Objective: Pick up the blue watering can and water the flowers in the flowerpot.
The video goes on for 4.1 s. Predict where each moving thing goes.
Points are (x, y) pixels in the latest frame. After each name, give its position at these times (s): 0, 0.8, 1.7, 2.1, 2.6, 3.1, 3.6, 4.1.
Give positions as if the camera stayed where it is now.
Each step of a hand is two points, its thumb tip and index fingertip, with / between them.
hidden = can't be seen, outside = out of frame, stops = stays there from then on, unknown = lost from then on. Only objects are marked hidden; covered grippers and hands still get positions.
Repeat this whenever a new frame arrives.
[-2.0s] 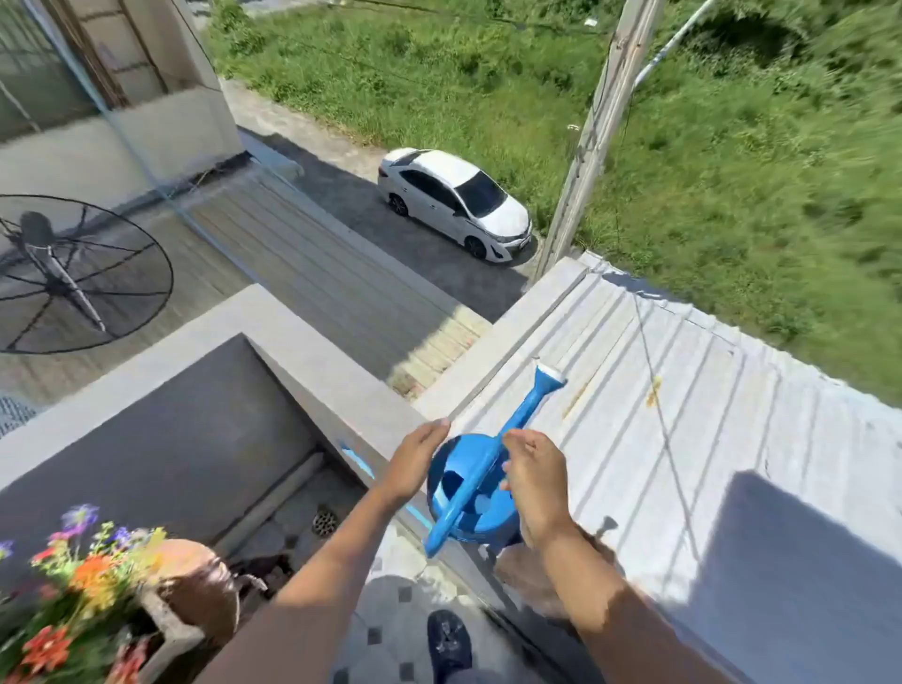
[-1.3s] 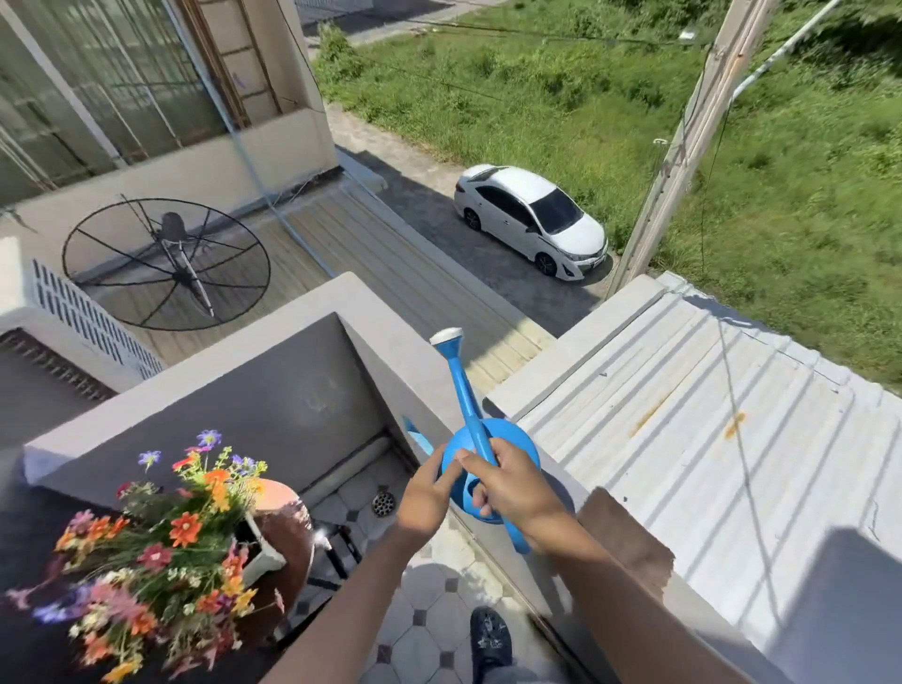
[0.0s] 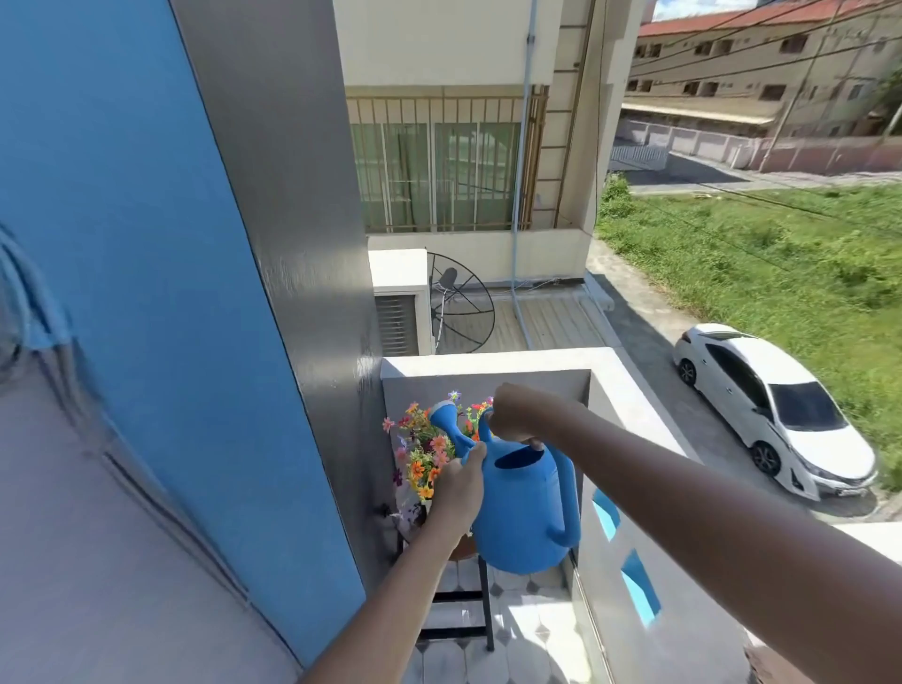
blue watering can: (519, 501) (524, 498) (584, 463) (563, 444) (539, 460) (513, 497) (516, 537) (562, 566)
left hand: (485, 438)/(491, 475) (488, 436)/(492, 472) (555, 404)/(557, 441) (529, 392)/(534, 426) (498, 408)/(503, 443) (472, 438)/(478, 474) (474, 469)/(479, 507) (521, 491)/(525, 529)
right hand: (502, 420)/(520, 429) (496, 410)/(506, 405) (562, 380)/(574, 390) (538, 366)/(551, 382) (506, 381)/(520, 396) (477, 406)/(492, 416) (483, 435)/(502, 451) (534, 459)/(538, 480)

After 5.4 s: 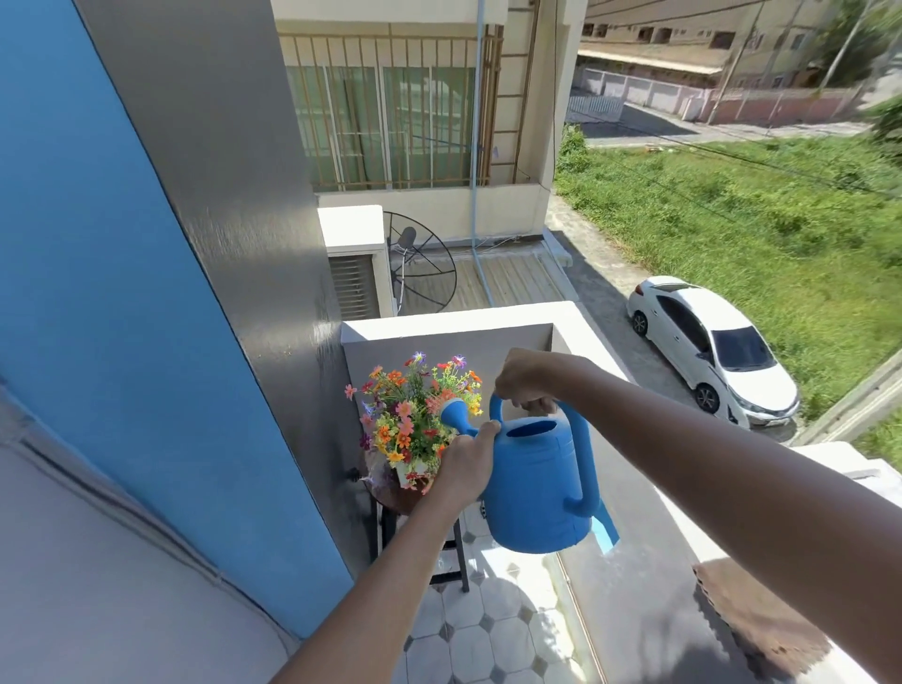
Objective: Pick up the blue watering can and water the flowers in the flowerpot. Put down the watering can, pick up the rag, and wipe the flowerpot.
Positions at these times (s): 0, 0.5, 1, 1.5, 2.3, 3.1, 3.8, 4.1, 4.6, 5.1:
blue watering can: (536, 482) (550, 464) (525, 458) (535, 449) (717, 456) stops
brown rag: (761, 616) (761, 616) (761, 616) (761, 616) (761, 616) (761, 616) (806, 586) (803, 601) (663, 485) (523, 445)
left hand: (498, 416)/(501, 453) (512, 401)/(513, 435) (485, 398)/(491, 436) (514, 400)/(514, 407) (715, 423)/(706, 439) (726, 418)/(716, 424) (795, 575)/(771, 558) (792, 590)/(776, 580) (666, 477)/(675, 473) (508, 450)/(516, 440)
right hand: (505, 387)/(523, 408) (529, 370)/(541, 391) (503, 367)/(515, 390) (533, 380)/(540, 395) (749, 412)/(734, 424) (744, 425)/(730, 431) (814, 617)/(812, 604) (798, 629)/(803, 621) (699, 501)/(656, 513) (529, 442)/(519, 443)

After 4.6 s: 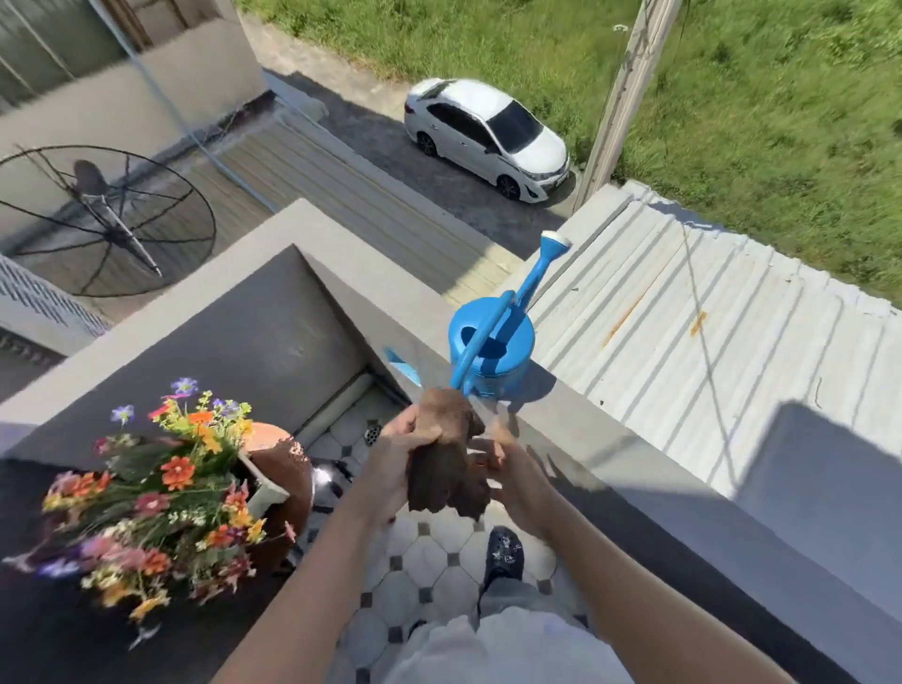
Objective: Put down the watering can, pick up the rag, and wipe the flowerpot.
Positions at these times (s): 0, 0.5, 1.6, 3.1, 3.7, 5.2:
brown rag: (445, 454) (309, 516) (318, 443) (160, 403) (175, 337) (195, 371)
white flowerpot with colorful flowers: (176, 505) (176, 505) (202, 514) (40, 411) (53, 388) (51, 390)
left hand: (445, 437)/(454, 416) (258, 542)/(261, 521) (252, 484)/(274, 484) (83, 447)/(87, 446) (91, 435)/(106, 434) (95, 428)/(111, 423)
right hand: (491, 419)/(463, 451) (266, 535)/(261, 534) (281, 424)/(290, 433) (122, 403)/(111, 398) (140, 306)/(146, 330) (161, 378)/(153, 381)

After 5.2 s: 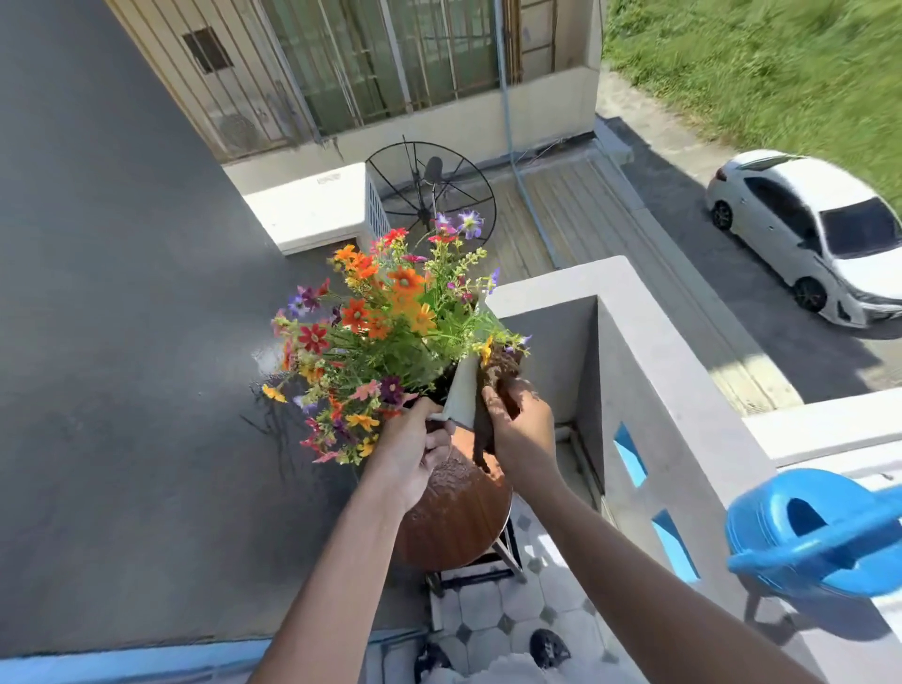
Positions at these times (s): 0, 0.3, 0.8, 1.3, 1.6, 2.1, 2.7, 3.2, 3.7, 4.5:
brown rag: (496, 388) (492, 387) (525, 368) (474, 388) (475, 378) (484, 337) (529, 345) (541, 390) (530, 381) (486, 387)
white flowerpot with colorful flowers: (397, 346) (397, 342) (400, 350) (389, 330) (386, 331) (381, 318) (405, 317) (431, 327) (457, 297) (409, 312)
left hand: (437, 410)/(448, 412) (433, 410)/(446, 417) (436, 423)/(441, 430) (434, 400)/(445, 403) (433, 391)/(439, 395) (427, 393)/(436, 404) (382, 404)/(379, 422) (373, 397)/(381, 414) (389, 381)/(414, 410) (429, 402)/(437, 422)
right hand: (489, 392)/(483, 392) (483, 385)/(481, 400) (526, 344)/(536, 368) (464, 410)/(454, 400) (472, 397)/(467, 391) (474, 337)/(474, 361) (517, 304)/(517, 332) (497, 343)/(518, 341) (528, 338)/(551, 351) (502, 340)/(499, 367)

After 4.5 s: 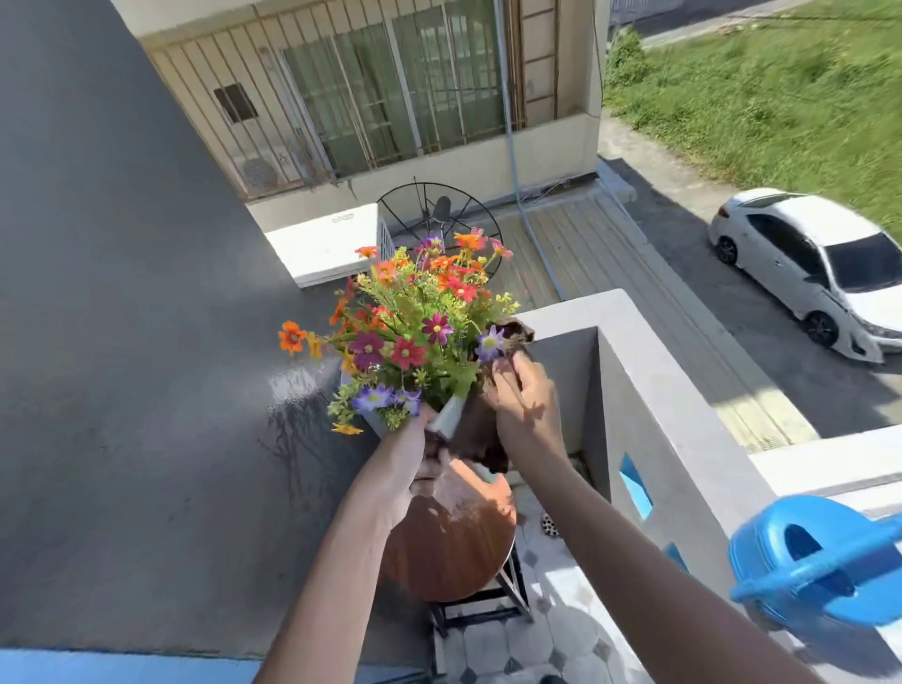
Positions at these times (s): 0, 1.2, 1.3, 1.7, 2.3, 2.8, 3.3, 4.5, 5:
brown rag: (486, 409) (531, 356) (538, 369) (523, 347) (530, 341) (495, 392) (528, 361) (509, 432) (469, 434)
white flowerpot with colorful flowers: (416, 338) (415, 343) (414, 344) (415, 334) (420, 338) (408, 330) (423, 331) (458, 316) (421, 326)
left hand: (433, 423)/(440, 441) (441, 418)/(449, 431) (438, 419)/(450, 429) (437, 411)/(448, 427) (448, 417)/(460, 427) (428, 408)/(439, 418) (422, 410)/(431, 430) (441, 395)/(444, 447) (430, 399)/(452, 414)
right hand: (501, 365)/(498, 390) (528, 359)/(520, 365) (541, 371)/(533, 384) (505, 358)/(495, 368) (523, 347)/(513, 358) (484, 418)/(478, 409) (529, 326)/(524, 349) (502, 372)/(520, 393) (471, 391)/(470, 413)

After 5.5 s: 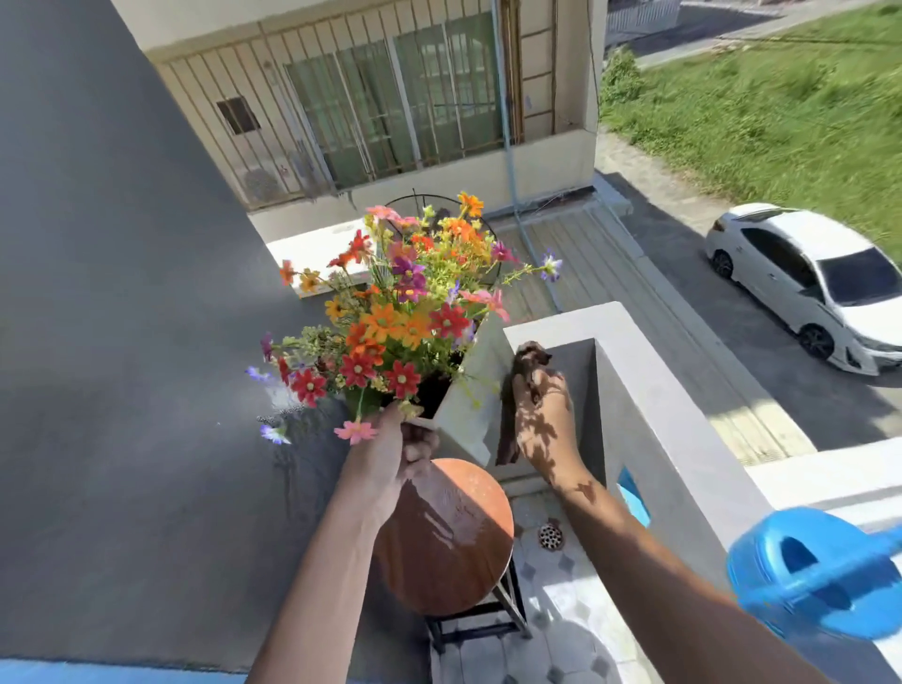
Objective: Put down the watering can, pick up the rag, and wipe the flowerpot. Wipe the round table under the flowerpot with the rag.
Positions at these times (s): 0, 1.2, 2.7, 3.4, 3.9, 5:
brown rag: (524, 381) (467, 423) (435, 462) (382, 544) (417, 536) (407, 496)
white flowerpot with colorful flowers: (409, 336) (391, 336) (360, 360) (343, 371) (346, 386) (347, 388)
left hand: (408, 410)/(425, 425) (398, 415)/(421, 428) (368, 417)/(378, 429) (351, 412)/(362, 419) (354, 421)/(366, 427) (356, 421)/(367, 426)
right hand: (516, 369)/(511, 385) (455, 467)/(438, 439) (430, 460)/(428, 458) (394, 554)/(381, 537) (423, 560)/(404, 544) (396, 511)/(390, 500)

